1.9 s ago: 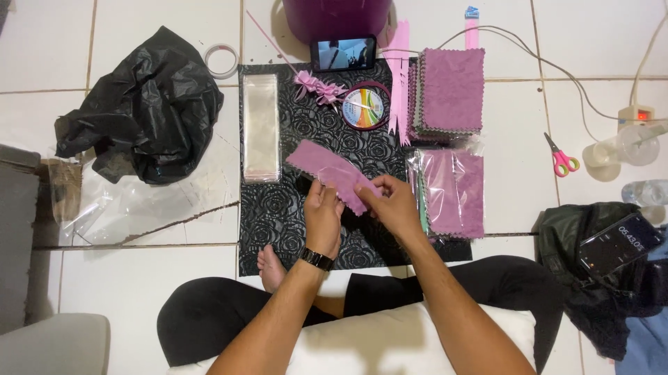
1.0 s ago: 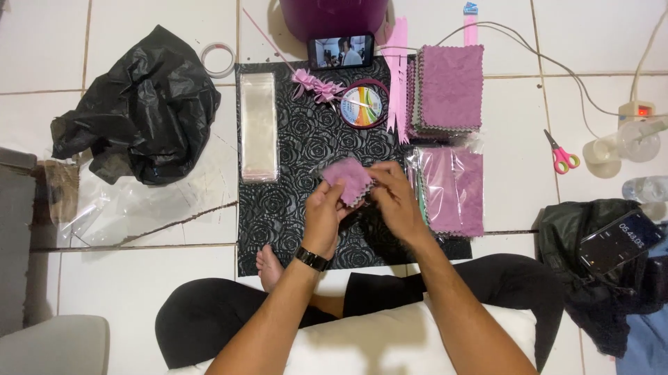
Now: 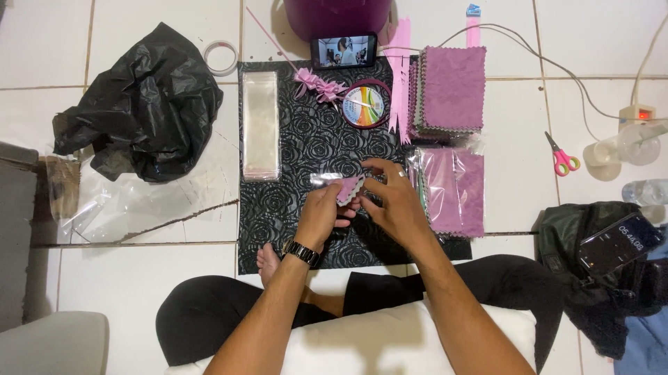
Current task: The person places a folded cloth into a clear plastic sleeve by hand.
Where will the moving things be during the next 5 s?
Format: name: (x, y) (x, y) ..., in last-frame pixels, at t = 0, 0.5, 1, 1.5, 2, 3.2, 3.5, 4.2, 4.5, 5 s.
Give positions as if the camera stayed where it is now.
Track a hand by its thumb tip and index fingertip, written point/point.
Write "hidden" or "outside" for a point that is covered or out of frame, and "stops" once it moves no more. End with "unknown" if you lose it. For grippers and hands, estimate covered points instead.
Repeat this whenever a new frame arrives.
folded pink cloth: (348, 189) (358, 191) (352, 209) (347, 215) (361, 187) (353, 187) (353, 189) (350, 188) (344, 199) (338, 198)
clear plastic sleeve: (335, 182) (353, 199) (347, 220) (340, 223) (361, 191) (353, 185) (353, 186) (352, 181) (347, 189) (342, 186)
left hand: (341, 181)/(356, 198) (337, 172)/(335, 176) (364, 207)/(358, 189) (365, 206)/(357, 191) (363, 193)/(360, 173) (361, 195)/(351, 169) (352, 184)/(343, 177) (352, 178)/(345, 172) (345, 173)/(342, 170) (335, 166)/(335, 168)
right hand: (360, 197)/(363, 194) (355, 201)/(359, 198) (366, 208)/(363, 193) (376, 199)/(379, 196) (378, 200)/(374, 195) (383, 197)/(382, 193) (366, 208)/(374, 170) (371, 185)/(367, 180) (383, 175)/(383, 165) (362, 194)/(363, 166)

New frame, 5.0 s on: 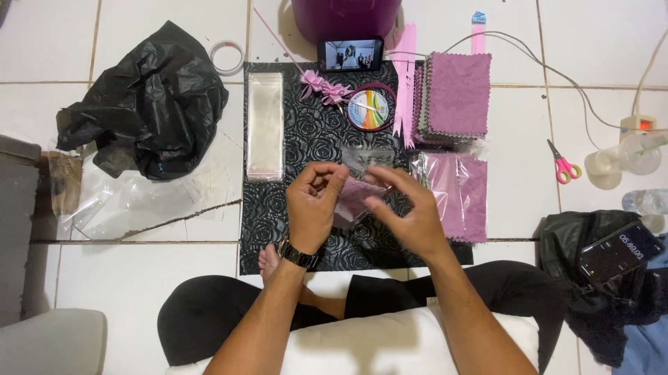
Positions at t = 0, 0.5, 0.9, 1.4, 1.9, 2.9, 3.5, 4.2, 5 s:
folded pink cloth: (356, 199) (364, 194) (363, 206) (462, 177) (458, 188) (463, 205) stops
clear plastic sleeve: (360, 187) (366, 187) (363, 204) (462, 177) (458, 188) (463, 205) stops
left hand: (344, 168)/(344, 169) (358, 183)/(341, 144) (364, 188)/(355, 172) (361, 182)/(364, 180) (366, 194)/(368, 188) (382, 289)/(381, 280) (335, 308)/(334, 299) (341, 267)/(343, 257) (366, 270)/(369, 249)
right hand: (369, 197)/(371, 168) (371, 196)/(374, 173) (373, 189)/(372, 181) (466, 154)/(465, 154) (469, 167)/(480, 165) (378, 278)/(380, 263) (311, 353)/(313, 334) (366, 267)/(361, 263) (431, 131)/(434, 127)

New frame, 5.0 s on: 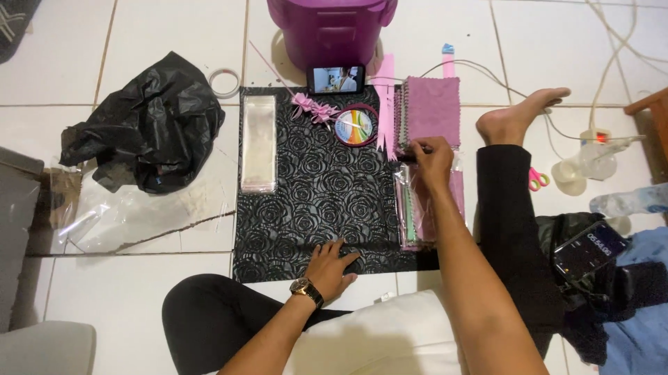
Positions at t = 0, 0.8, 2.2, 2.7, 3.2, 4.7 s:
pink and grey cloth: (433, 109) (370, 177) (348, 228) (328, 231) (330, 219) (332, 208)
left hand: (355, 275)/(358, 255) (357, 229)/(341, 193) (313, 231)/(324, 229) (317, 225)/(315, 230) (294, 220)/(303, 213) (313, 213)/(317, 194)
right hand: (410, 146)/(413, 142) (407, 181)/(400, 178) (379, 207)/(380, 212) (354, 227)/(351, 212) (360, 215)/(357, 209) (348, 206)/(348, 202)

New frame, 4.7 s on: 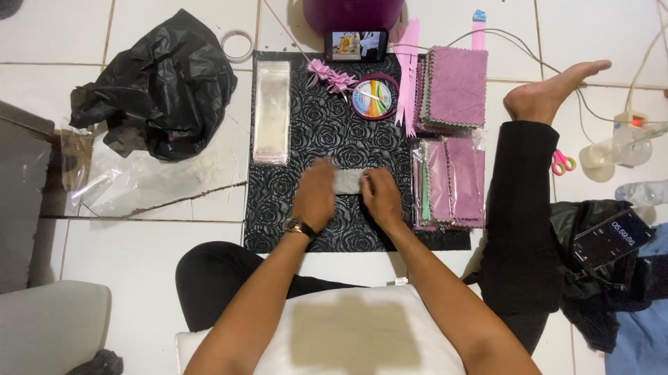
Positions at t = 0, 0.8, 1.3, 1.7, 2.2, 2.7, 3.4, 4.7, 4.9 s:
clear plastic sleeve: hidden hidden hidden (184, 187) (358, 270) (361, 247) (362, 235) stops
left hand: (328, 185)/(333, 165) (257, 176)/(246, 166) (214, 177)/(212, 175) (193, 168)/(198, 166) (351, 217)/(353, 219) (343, 228)/(337, 212) (324, 207)/(323, 199) (322, 203)/(322, 199) (320, 202)/(325, 198)
right hand: (364, 180)/(365, 176) (377, 181)/(387, 166) (371, 183)/(375, 173) (375, 181)/(377, 171) (358, 255)/(355, 242) (366, 238)/(364, 231) (380, 221)/(379, 218) (380, 213)/(379, 210) (379, 213)/(379, 210)

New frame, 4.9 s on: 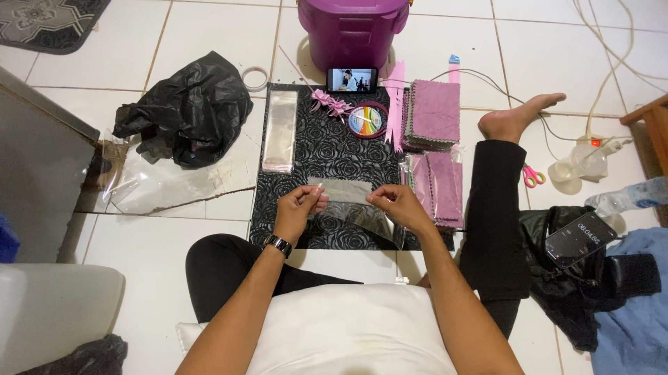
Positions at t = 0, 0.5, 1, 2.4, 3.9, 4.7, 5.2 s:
pink and grey cloth: (340, 190) (340, 190) (340, 190) (333, 188) (355, 202) (342, 222) (345, 219)
clear plastic sleeve: (357, 218) hidden hidden hidden (290, 186) stops
left hand: (318, 190)/(322, 189) (318, 190)/(323, 189) (338, 197)/(344, 195) (246, 158)/(245, 159) (316, 204)/(315, 204) (317, 207)/(317, 205) (322, 203)/(320, 203)
right hand: (367, 198)/(366, 197) (355, 189)/(360, 188) (349, 192)/(343, 189) (349, 187)/(351, 178) (348, 190)/(347, 187) (326, 206)/(325, 202) (330, 205)/(335, 203)

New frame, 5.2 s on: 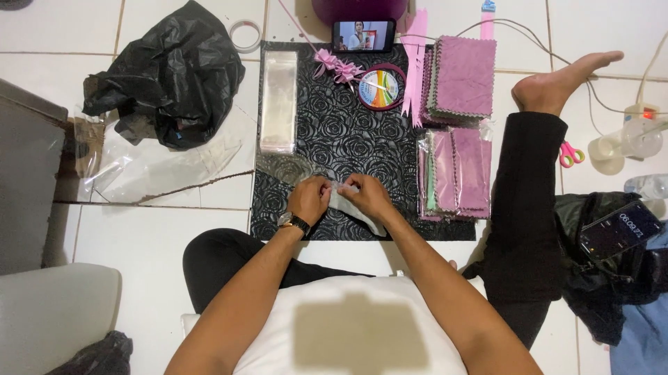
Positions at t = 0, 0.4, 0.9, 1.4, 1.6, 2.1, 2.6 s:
pink and grey cloth: (355, 209) (358, 207) (360, 209) (361, 222) (361, 220) (356, 216) (356, 219)
clear plastic sleeve: (292, 171) (296, 170) (330, 169) (338, 148) (325, 149) (328, 147) (323, 142)
left hand: (328, 191)/(327, 191) (335, 191)/(334, 189) (347, 189)/(327, 177) (341, 198)/(337, 193) (341, 198)/(333, 196) (341, 194)/(335, 193) (333, 193)/(331, 193)
right hand: (338, 195)/(343, 191) (337, 190)/(345, 174) (353, 183)/(350, 186) (350, 196)/(350, 196) (345, 197)/(349, 193) (349, 189)/(354, 189) (351, 191)/(352, 196)

